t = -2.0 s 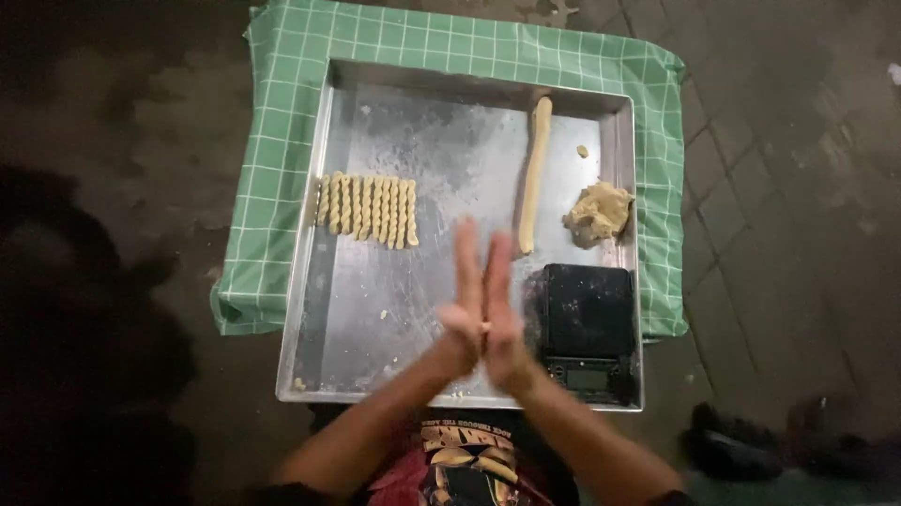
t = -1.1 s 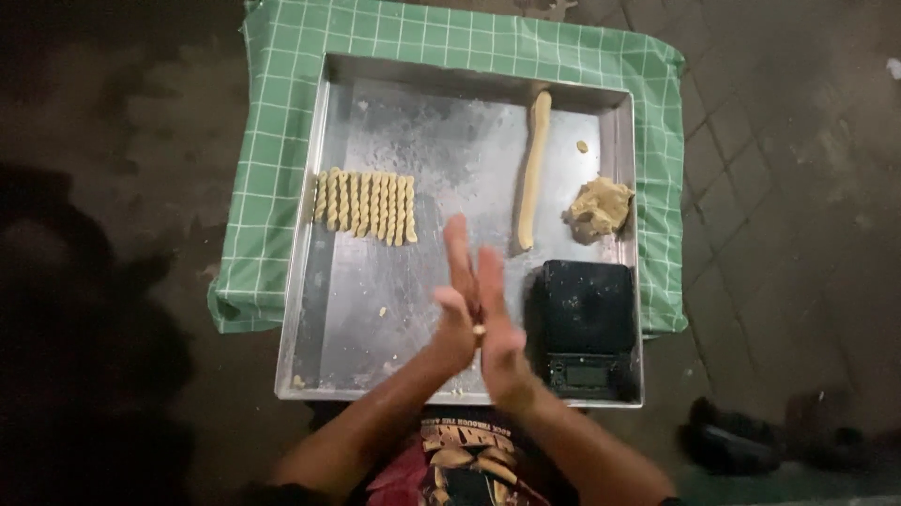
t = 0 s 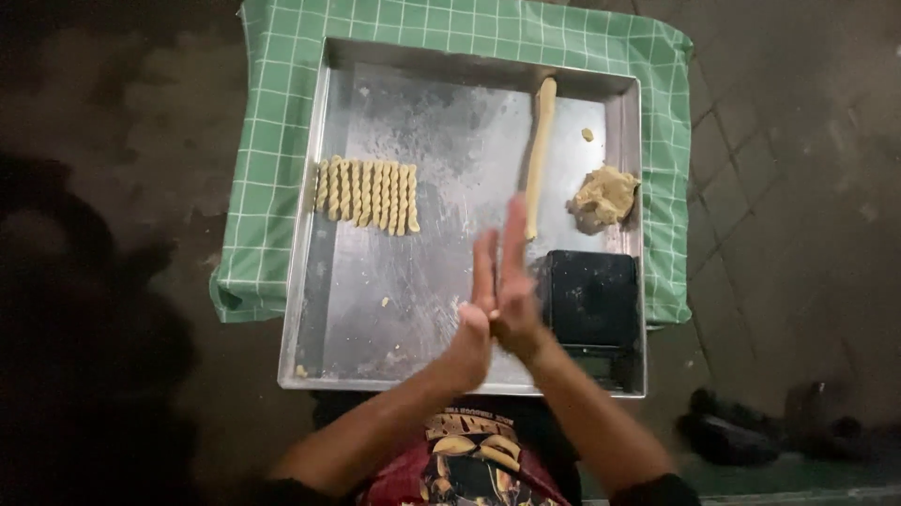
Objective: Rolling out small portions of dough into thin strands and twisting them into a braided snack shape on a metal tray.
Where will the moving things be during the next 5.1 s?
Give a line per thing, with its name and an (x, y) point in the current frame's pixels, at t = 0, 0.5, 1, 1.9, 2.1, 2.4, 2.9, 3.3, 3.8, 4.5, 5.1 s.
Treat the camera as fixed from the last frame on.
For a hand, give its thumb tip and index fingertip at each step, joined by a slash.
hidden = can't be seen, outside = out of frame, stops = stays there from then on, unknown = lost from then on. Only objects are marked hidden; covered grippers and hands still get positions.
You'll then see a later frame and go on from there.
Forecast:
thin dough strand: (494, 315) (487, 322) (486, 308) (485, 290) (476, 302) (473, 291) (471, 281) (459, 283) stops
left hand: (468, 289)/(476, 238) (465, 303)/(472, 227) (449, 273)/(462, 225) (432, 246)/(513, 259) (473, 268)/(503, 273) (465, 316)/(477, 308) (453, 315)/(452, 279) (475, 337)/(477, 282) (458, 351)/(463, 290) (451, 327)/(457, 270) (461, 333)/(465, 277)
right hand: (513, 262)/(527, 193) (477, 320)/(501, 234) (486, 298)/(494, 227) (490, 208)/(517, 162) (489, 247)/(487, 213) (482, 296)/(478, 284) (506, 311)/(505, 284) (457, 347)/(478, 283) (447, 354)/(471, 285) (451, 329)/(473, 272) (443, 336)/(470, 278)

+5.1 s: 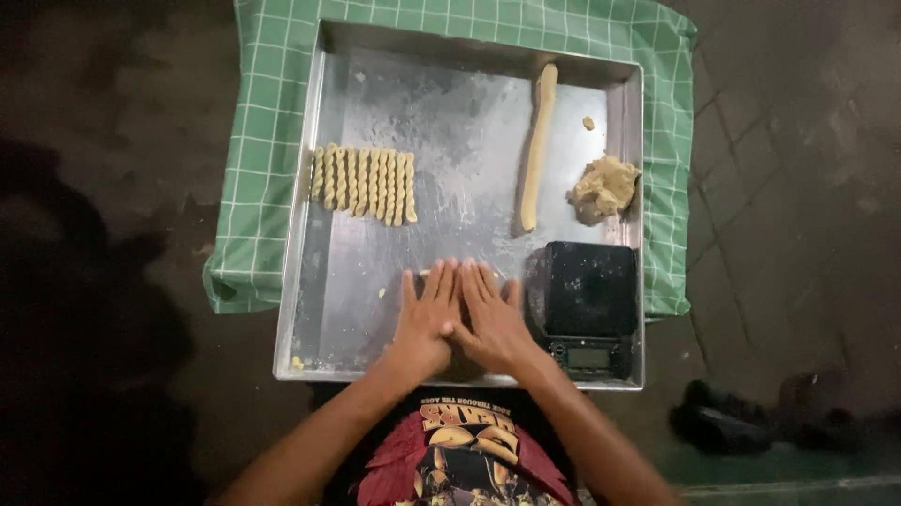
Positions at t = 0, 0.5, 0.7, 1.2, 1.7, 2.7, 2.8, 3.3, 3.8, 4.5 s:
left hand: (459, 320)/(463, 264) (441, 335)/(451, 277) (449, 311)/(452, 259) (446, 312)/(447, 251) (447, 303)/(443, 247) (444, 326)/(446, 269) (445, 304)/(446, 254) (445, 302)/(444, 248) (443, 319)/(450, 260) (448, 343)/(446, 278)
right hand: (441, 324)/(468, 266) (445, 334)/(468, 276) (442, 317)/(468, 264) (445, 310)/(472, 253) (447, 303)/(471, 251) (444, 327)/(469, 269) (441, 309)/(467, 256) (444, 303)/(470, 250) (445, 316)/(466, 261) (449, 339)/(466, 283)

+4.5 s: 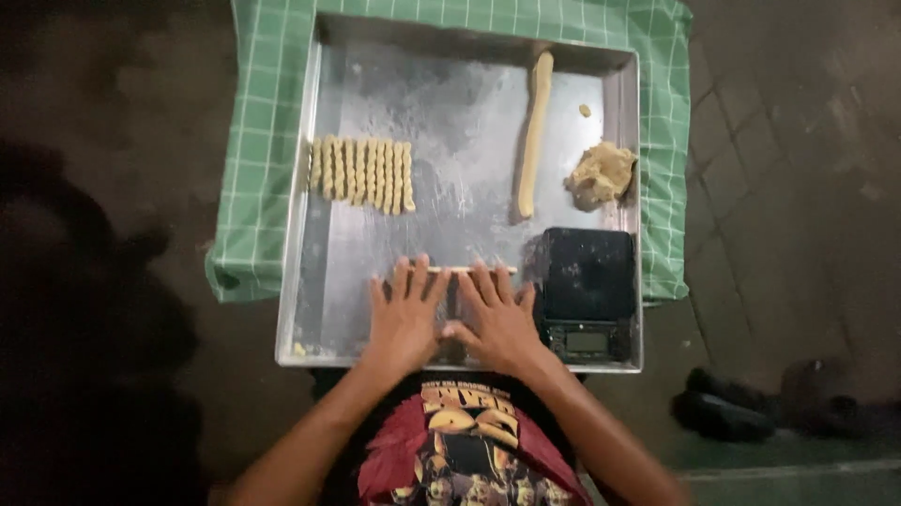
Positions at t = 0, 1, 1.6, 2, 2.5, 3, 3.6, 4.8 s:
thin dough strand: (456, 268) (457, 249) (457, 255) (450, 247) (455, 240) (455, 254) stops
left hand: (447, 332)/(445, 268) (454, 302)/(453, 246) (448, 308)/(446, 256) (441, 296)/(404, 245) (443, 288)/(432, 230) (445, 303)/(442, 248) (464, 310)/(447, 254) (443, 301)/(445, 249)
right hand: (449, 328)/(465, 273) (447, 294)/(467, 241) (448, 309)/(469, 254) (462, 295)/(490, 243) (452, 277)/(480, 223) (442, 305)/(469, 250) (454, 321)/(485, 260) (434, 308)/(461, 250)

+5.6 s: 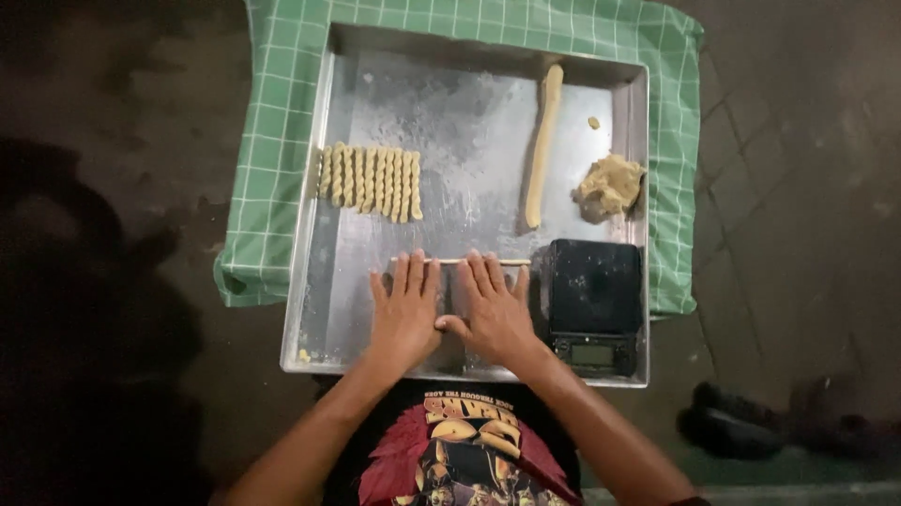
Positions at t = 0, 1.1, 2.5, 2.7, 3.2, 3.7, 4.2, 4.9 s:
left hand: (438, 320)/(431, 263) (398, 282)/(402, 271) (450, 296)/(420, 242) (448, 317)/(422, 258) (446, 312)/(426, 258) (452, 317)/(462, 262) (488, 314)/(494, 260) (487, 318)/(474, 260)
right hand: (439, 321)/(468, 262) (511, 274)/(515, 266) (469, 291)/(497, 244) (470, 323)/(497, 270) (454, 314)/(475, 261) (464, 310)/(481, 262) (504, 302)/(510, 261) (509, 298)/(530, 263)

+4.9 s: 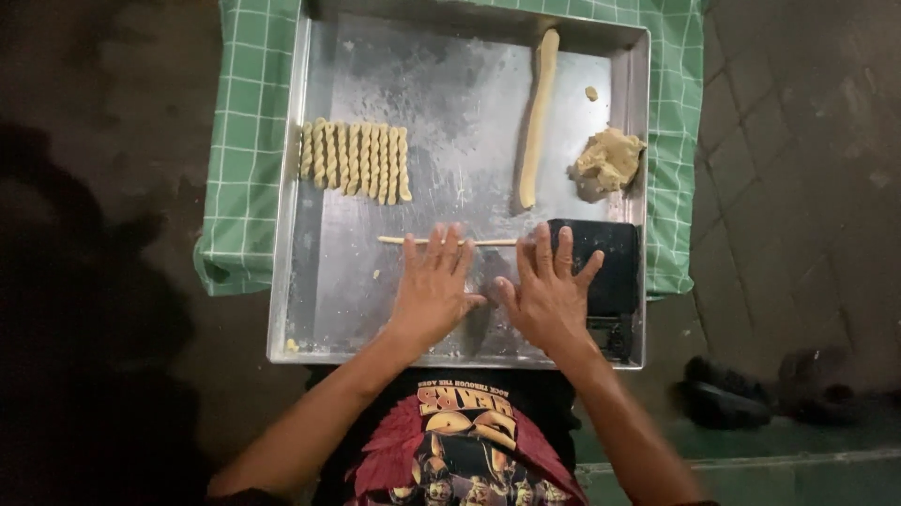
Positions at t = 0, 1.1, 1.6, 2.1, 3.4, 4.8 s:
left hand: (482, 301)/(468, 241) (497, 290)/(502, 241) (504, 283)/(507, 236) (502, 279)/(503, 232) (484, 289)/(465, 234) (463, 291)/(467, 240)
right hand: (505, 280)/(526, 242) (520, 287)/(524, 241) (521, 288)/(521, 241) (517, 280)/(518, 237) (502, 288)/(506, 242) (490, 294)/(492, 240)

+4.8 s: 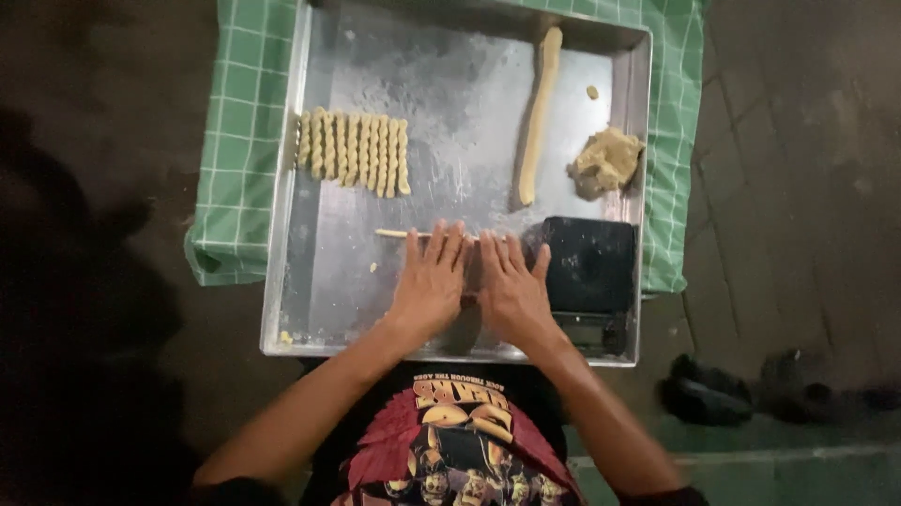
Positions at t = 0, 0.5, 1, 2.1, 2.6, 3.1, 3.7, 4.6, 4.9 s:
left hand: (460, 287)/(466, 236) (459, 287)/(467, 236) (460, 285)/(466, 237) (431, 306)/(420, 241) (437, 301)/(415, 239) (433, 285)/(420, 224) (382, 242)/(390, 220) (443, 270)/(441, 257) (443, 266)/(442, 253)
right hand: (487, 290)/(491, 237) (490, 287)/(499, 235) (484, 290)/(486, 238) (448, 295)/(468, 244) (441, 293)/(463, 238) (451, 276)/(473, 226) (496, 248)/(491, 227) (464, 262)/(463, 247) (460, 261)/(462, 249)

